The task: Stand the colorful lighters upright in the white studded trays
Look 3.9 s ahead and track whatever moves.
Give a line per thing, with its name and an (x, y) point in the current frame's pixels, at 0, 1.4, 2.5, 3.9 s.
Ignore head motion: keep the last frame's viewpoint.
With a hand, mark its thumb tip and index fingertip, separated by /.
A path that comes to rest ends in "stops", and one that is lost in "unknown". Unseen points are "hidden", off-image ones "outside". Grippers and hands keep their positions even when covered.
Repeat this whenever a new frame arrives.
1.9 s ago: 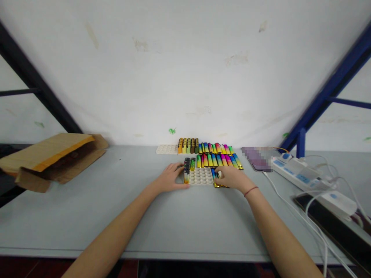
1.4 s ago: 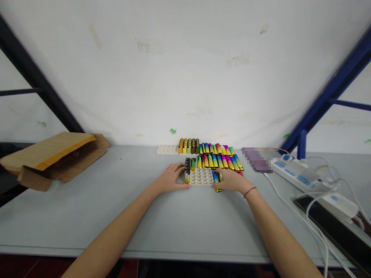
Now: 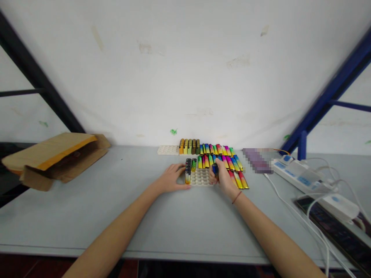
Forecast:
blue and gold lighter: (215, 170) hidden (194, 167) (194, 167)
silver and gold lighter: (222, 181) (222, 181) (222, 181) (217, 163)

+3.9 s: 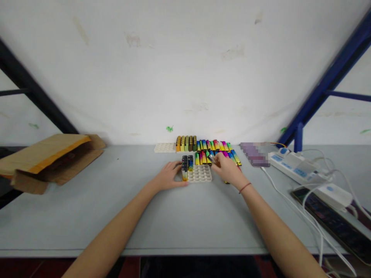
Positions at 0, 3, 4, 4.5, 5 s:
silver and gold lighter: (213, 158) (215, 161) (190, 169) stops
right hand: (215, 165)/(214, 163) (216, 153)/(213, 162) (194, 170)/(189, 160) (223, 167)/(224, 170) unknown

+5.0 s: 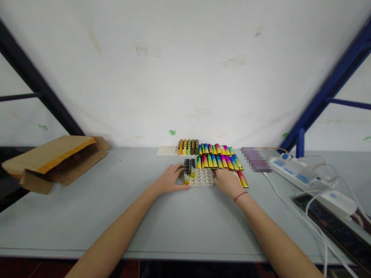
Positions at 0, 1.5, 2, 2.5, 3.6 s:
red and gold lighter: hidden (222, 165) (223, 165) (212, 166) (193, 175)

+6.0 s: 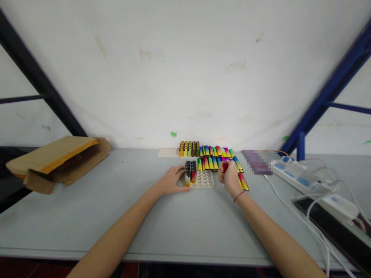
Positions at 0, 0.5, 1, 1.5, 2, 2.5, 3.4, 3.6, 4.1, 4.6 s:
red and gold lighter: (225, 167) (216, 170) (207, 173) (198, 177) (194, 178) stops
silver and gold lighter: (238, 182) (238, 182) (238, 182) (238, 182) (238, 182) (234, 180) (229, 177) (227, 174) (221, 164) (222, 168)

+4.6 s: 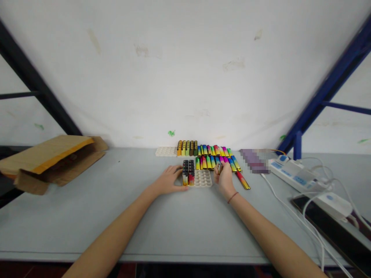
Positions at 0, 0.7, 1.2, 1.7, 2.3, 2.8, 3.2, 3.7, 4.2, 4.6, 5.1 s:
silver and gold lighter: (220, 168) (222, 168) (222, 168) (207, 164) (198, 165) stops
red and gold lighter: (243, 181) (243, 181) (243, 181) (243, 181) (243, 181) (243, 181) (240, 179) (237, 178) (213, 170) (220, 168) (222, 168)
right hand: (221, 162)/(221, 171) (223, 161)/(221, 171) (223, 159)/(221, 170) (208, 163)/(205, 160) (202, 167)/(198, 161) (201, 167)/(196, 162) (230, 166)/(231, 166) (230, 175)/(232, 178) (210, 164)/(215, 175) (219, 161)/(221, 172) (222, 160)/(223, 172)

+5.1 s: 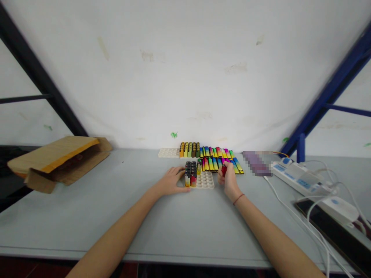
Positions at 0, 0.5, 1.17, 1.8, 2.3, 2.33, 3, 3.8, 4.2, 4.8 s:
red and gold lighter: (224, 170) (222, 170) (218, 170) (201, 170) stops
blue and gold lighter: (239, 166) (239, 166) (239, 166) (239, 166) (239, 166) (239, 166) (242, 157) (229, 162) (232, 168) (231, 168)

